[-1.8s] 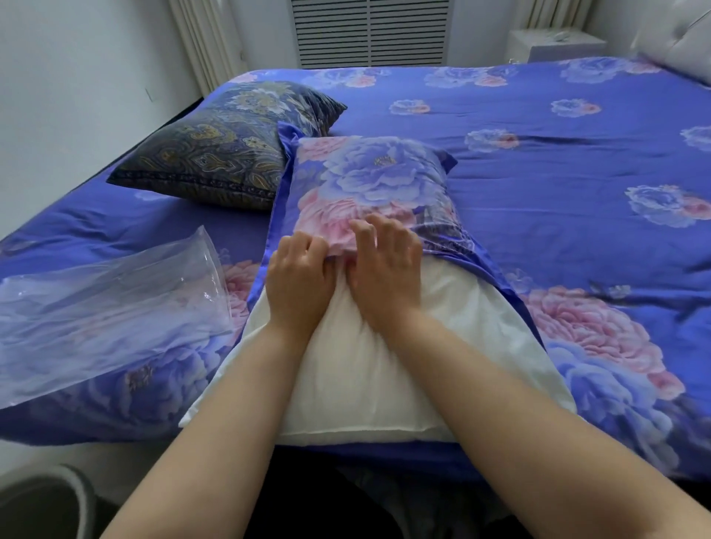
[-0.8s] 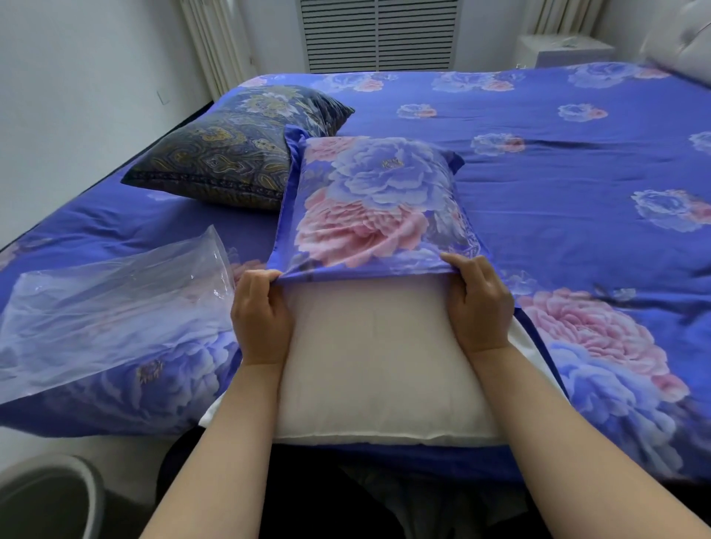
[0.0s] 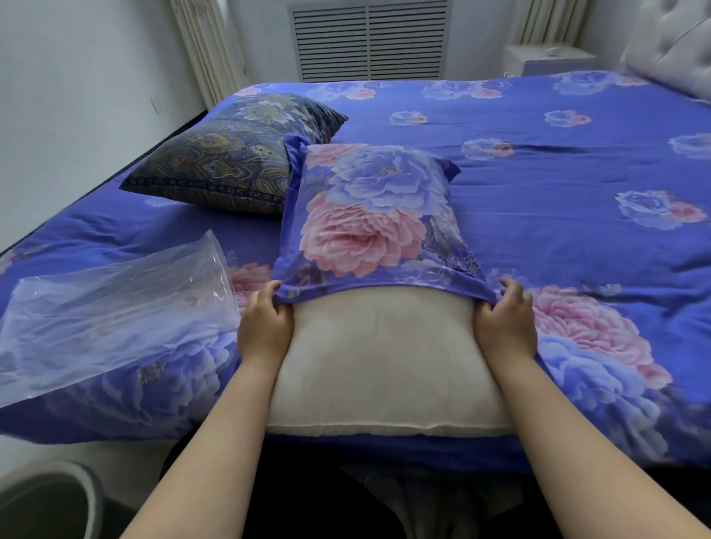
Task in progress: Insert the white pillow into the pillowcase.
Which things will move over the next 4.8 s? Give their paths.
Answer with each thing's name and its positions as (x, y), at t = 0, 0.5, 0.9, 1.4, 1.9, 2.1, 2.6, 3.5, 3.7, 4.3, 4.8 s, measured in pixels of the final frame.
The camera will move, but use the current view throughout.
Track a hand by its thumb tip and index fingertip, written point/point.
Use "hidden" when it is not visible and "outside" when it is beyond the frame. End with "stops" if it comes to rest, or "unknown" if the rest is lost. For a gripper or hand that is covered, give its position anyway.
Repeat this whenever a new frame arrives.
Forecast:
white pillow: (383, 345) (413, 311) (410, 331) (440, 336) (467, 325) (456, 308) (421, 276) (421, 271) (421, 282) (459, 316) (483, 325)
blue floral pillowcase: (372, 222) (382, 200) (397, 218) (400, 225) (400, 225) (400, 225) (396, 202) (402, 201) (406, 208) (404, 237) (404, 255)
left hand: (279, 299)/(278, 279) (289, 286)/(297, 292) (286, 314)/(285, 334) (274, 371)/(290, 314) (350, 296)/(353, 288) (352, 268)/(347, 266) (369, 330)/(355, 298) (490, 356)/(480, 335) (393, 325)/(389, 319) (352, 262)/(374, 248) (366, 287)/(357, 290)
right hand: (488, 298)/(500, 282) (535, 231)/(531, 245) (515, 290)/(536, 302) (347, 383)/(355, 322) (369, 382)/(401, 336) (381, 297)/(393, 278) (404, 234)/(418, 238) (392, 220)/(406, 222) (404, 241)/(408, 250) (393, 279)/(405, 281) (390, 319)/(385, 312)

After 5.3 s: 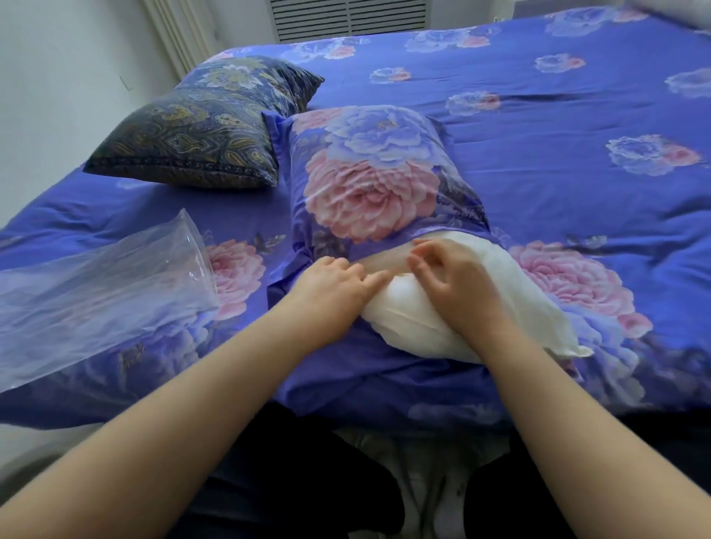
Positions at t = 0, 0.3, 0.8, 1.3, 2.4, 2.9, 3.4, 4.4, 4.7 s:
white pillow: (455, 298) (437, 283) (427, 222) (419, 217) hidden hidden hidden hidden hidden
blue floral pillowcase: (375, 228) (376, 221) (376, 221) (369, 224) (385, 256) (381, 248) (383, 267) (409, 282) (406, 280)
left hand: (354, 298)/(395, 263) (439, 385)/(487, 312) (406, 208)/(387, 205) (392, 208)/(368, 198) (366, 238)/(325, 252) (291, 211)/(275, 226) (459, 324)/(441, 281) (498, 406)/(475, 375) (459, 365)/(456, 373)
right hand: (409, 258)/(412, 254) (496, 267)/(527, 284) (509, 242)/(504, 248) (460, 291)/(456, 274) (419, 250)/(462, 247) (453, 233)/(480, 239) (492, 282)/(483, 333) (520, 382)/(543, 398) (486, 359)/(494, 364)

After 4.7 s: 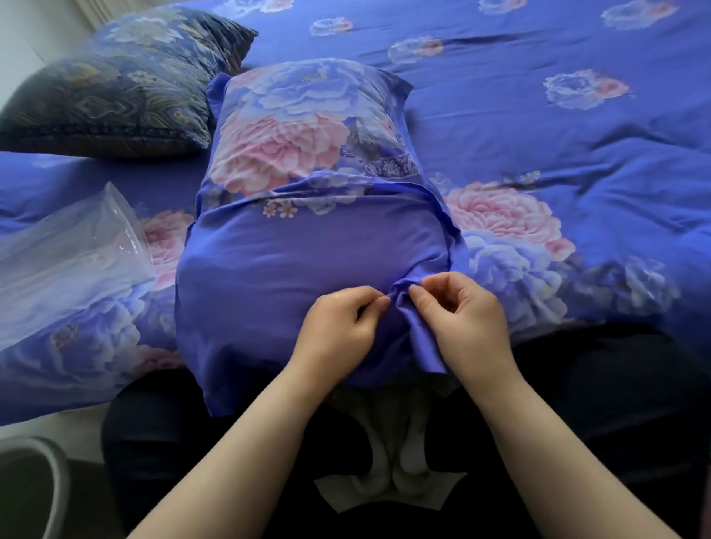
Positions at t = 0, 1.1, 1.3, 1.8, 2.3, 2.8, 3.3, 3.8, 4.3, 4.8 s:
left hand: (384, 297)/(385, 307) (324, 240)/(314, 210) (308, 232)/(294, 237) (277, 181)/(273, 189) (219, 318)/(203, 304) (192, 327)/(192, 324) (212, 234)/(212, 240) (248, 247)/(243, 258) (299, 323)/(280, 278) (253, 390)/(237, 379)
right hand: (409, 288)/(415, 291) (378, 303)/(425, 321) (359, 282)/(376, 264) (378, 160)/(397, 165) (292, 254)/(307, 235) (250, 314)/(269, 317) (238, 230)/(259, 224) (252, 253)/(275, 251) (283, 227)/(287, 218) (257, 200)/(274, 198)

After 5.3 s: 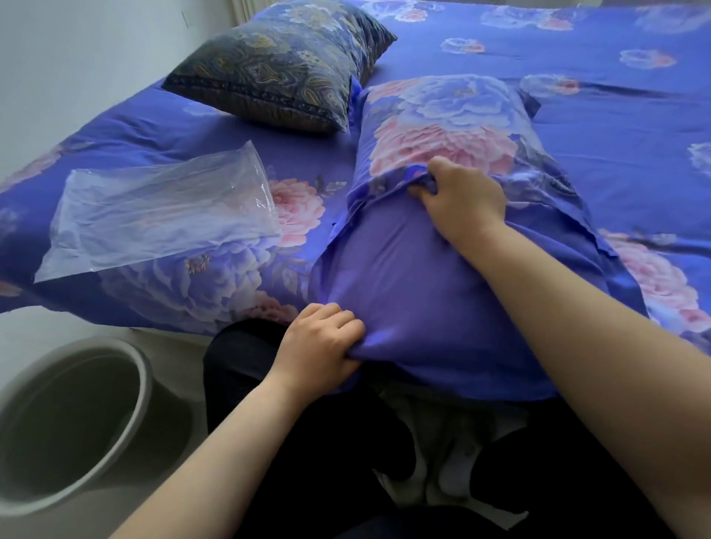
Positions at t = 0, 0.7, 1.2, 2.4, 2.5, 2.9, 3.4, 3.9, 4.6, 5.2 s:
left hand: (357, 346)/(345, 344) (344, 288)/(340, 295) (352, 296)/(342, 310) (368, 236)/(375, 254) (390, 247)/(387, 264) (456, 229)/(445, 176) (396, 157)/(393, 157) (371, 166)/(361, 170) (436, 177)/(427, 165) (409, 150)/(391, 157)
right hand: (415, 177)/(435, 180) (374, 336)/(388, 314) (383, 296)/(393, 306) (487, 258)/(490, 252) (495, 256)/(501, 260) (476, 245)/(491, 169) (522, 191)/(527, 181) (543, 187)/(539, 179) (474, 167)/(487, 156) (501, 168)/(501, 166)

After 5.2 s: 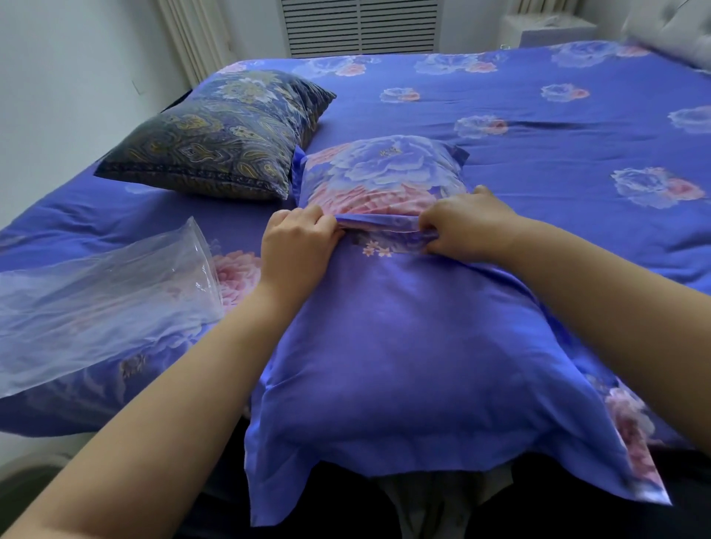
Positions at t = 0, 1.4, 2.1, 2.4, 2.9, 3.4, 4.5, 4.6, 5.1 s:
blue floral pillowcase: (400, 283) (397, 286) (399, 287) (399, 288) (397, 288) (414, 291) (408, 285) stops
left hand: (337, 229)/(320, 238) (314, 253)/(303, 246) (314, 261)/(308, 262) (295, 270)/(301, 277) (288, 267)/(288, 265) (320, 282)/(325, 294) (382, 214)/(386, 226) (386, 211)/(379, 235) (385, 262)/(395, 235)
right hand: (427, 240)/(426, 238) (481, 239)/(472, 200) (475, 252)/(485, 224) (491, 254)/(480, 232) (502, 269)/(494, 246) (533, 275)/(526, 237) (381, 260)/(397, 227) (381, 272)/(391, 235) (453, 284)/(458, 262)

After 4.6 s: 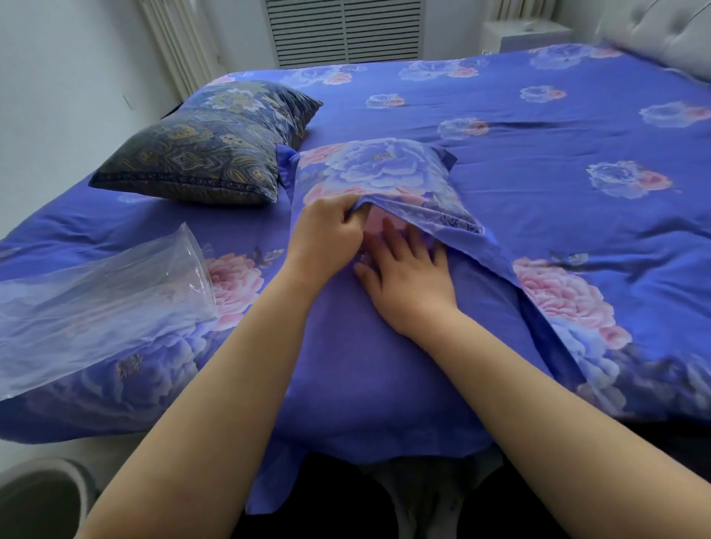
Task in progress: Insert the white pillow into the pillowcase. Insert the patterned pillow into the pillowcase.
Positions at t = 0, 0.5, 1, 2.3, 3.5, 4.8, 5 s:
blue floral pillowcase: (389, 276) (388, 278) (385, 281) (384, 279) (591, 221) (572, 241) (572, 241)
left hand: (362, 204)/(357, 227) (365, 253)/(373, 228) (365, 287)/(380, 264) (360, 272)/(336, 245) (510, 274)/(501, 242) (351, 251)/(344, 257) (326, 281)/(321, 243)
right hand: (361, 262)/(371, 229) (430, 272)/(437, 252) (510, 304)/(508, 298) (409, 257)/(434, 230) (522, 238)/(532, 198) (385, 271)/(382, 270) (392, 243)/(381, 243)

